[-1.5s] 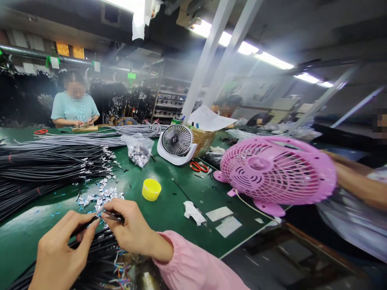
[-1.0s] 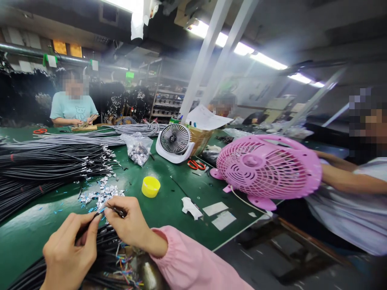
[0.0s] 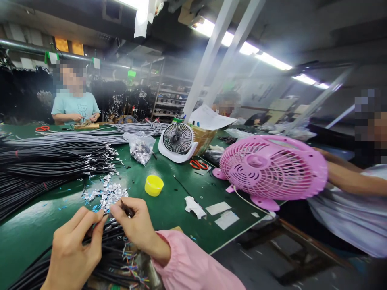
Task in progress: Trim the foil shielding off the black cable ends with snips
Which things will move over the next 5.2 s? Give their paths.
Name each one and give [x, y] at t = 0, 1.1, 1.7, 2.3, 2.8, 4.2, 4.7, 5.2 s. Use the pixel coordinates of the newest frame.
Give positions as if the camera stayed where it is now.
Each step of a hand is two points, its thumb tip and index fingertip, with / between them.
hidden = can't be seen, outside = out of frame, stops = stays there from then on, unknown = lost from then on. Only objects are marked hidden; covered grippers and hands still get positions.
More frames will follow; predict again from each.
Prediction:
small dark snips: [127, 209] [123, 217] [130, 200] [123, 207] [119, 212] [125, 219] [126, 221] [132, 214]
black cable with exposed wires: [92, 229] [90, 232] [87, 230] [84, 228] [79, 226] stops
left hand: [97, 218]/[106, 225] [105, 216]/[106, 225] [107, 220]/[107, 228] [102, 221]/[98, 228] [99, 222]/[96, 215] unknown
right hand: [107, 208]/[119, 221] [104, 217]/[115, 226] [108, 206]/[113, 215] [101, 210]/[111, 221] [101, 218]/[100, 201] [105, 218]/[100, 225] [106, 218]/[100, 226] [113, 204]/[104, 209]

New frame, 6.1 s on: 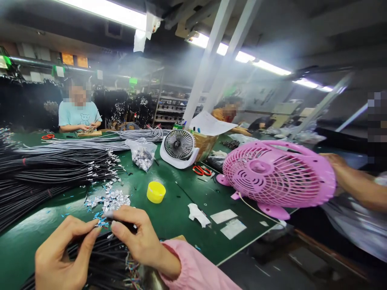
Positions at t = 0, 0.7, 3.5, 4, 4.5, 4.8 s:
small dark snips: [128, 226] [129, 228] [126, 230] [131, 222] [126, 235] [126, 222]
black cable with exposed wires: [80, 237] [85, 238] [80, 237] [84, 240] [88, 242] [88, 247]
right hand: [111, 227]/[102, 225] [111, 228]/[103, 230] [109, 229]/[103, 221] [114, 221]/[108, 216] [108, 239]/[109, 238] [107, 229]/[112, 243]

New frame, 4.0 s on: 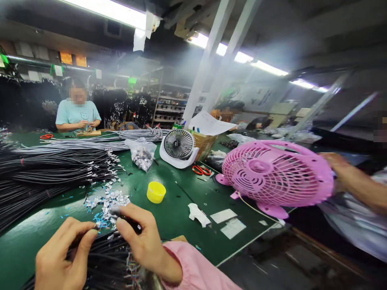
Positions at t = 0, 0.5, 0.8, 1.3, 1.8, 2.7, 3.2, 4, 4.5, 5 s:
small dark snips: [131, 223] [126, 236] [126, 223] [128, 224] [159, 183] [154, 196] [130, 215] [144, 208] [132, 225] [130, 223]
black cable with exposed wires: [83, 242] [87, 244] [88, 249] [91, 234] [88, 237] [90, 240] [91, 241] [93, 238] [94, 237] [95, 240]
right hand: [115, 222]/[108, 216] [108, 241]/[109, 239] [107, 230]/[112, 244] [106, 226]/[118, 237] [135, 185]/[142, 201] [130, 193]/[136, 207] [106, 226]/[117, 239] [123, 204]/[124, 214] [112, 225]/[113, 230] [112, 232]/[119, 233]

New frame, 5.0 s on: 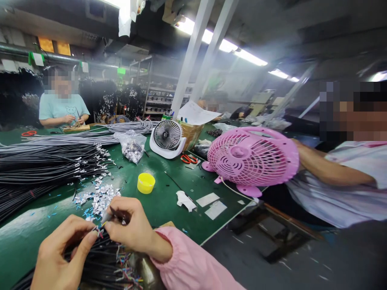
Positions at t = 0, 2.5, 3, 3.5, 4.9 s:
small dark snips: [119, 217] [116, 225] [118, 227] [119, 216] [117, 219]
black cable with exposed wires: [83, 237] [78, 245] [77, 246] [76, 248] [80, 247]
right hand: [101, 227]/[108, 227] [98, 234]/[101, 234] [95, 238]/[101, 235] [99, 221]/[99, 229] [95, 225]/[110, 238]

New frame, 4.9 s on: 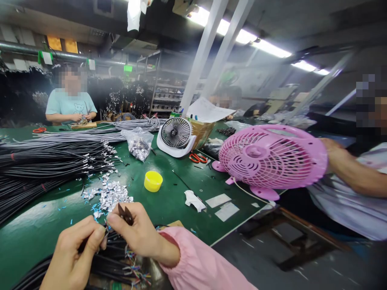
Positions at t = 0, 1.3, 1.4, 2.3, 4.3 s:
small dark snips: [125, 215] [122, 209] [120, 214] [123, 240] [130, 215]
left hand: [107, 231]/[102, 258] [100, 225]/[89, 255] [99, 224]/[90, 253] [94, 227]/[91, 254] [104, 230]/[105, 234]
right hand: [104, 220]/[117, 233] [102, 228]/[113, 229] [102, 231]/[110, 234] [104, 233]/[103, 233] [109, 221]/[113, 232]

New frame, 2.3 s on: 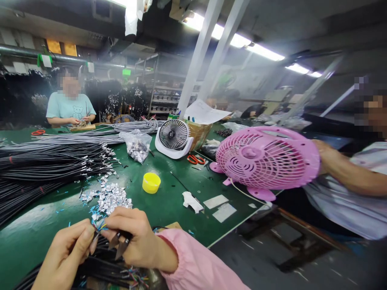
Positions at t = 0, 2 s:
small dark snips: [120, 242] [128, 217]
left hand: [92, 229]/[89, 257] [102, 232]/[103, 236]
right hand: [102, 236]/[100, 235] [107, 223]/[111, 234]

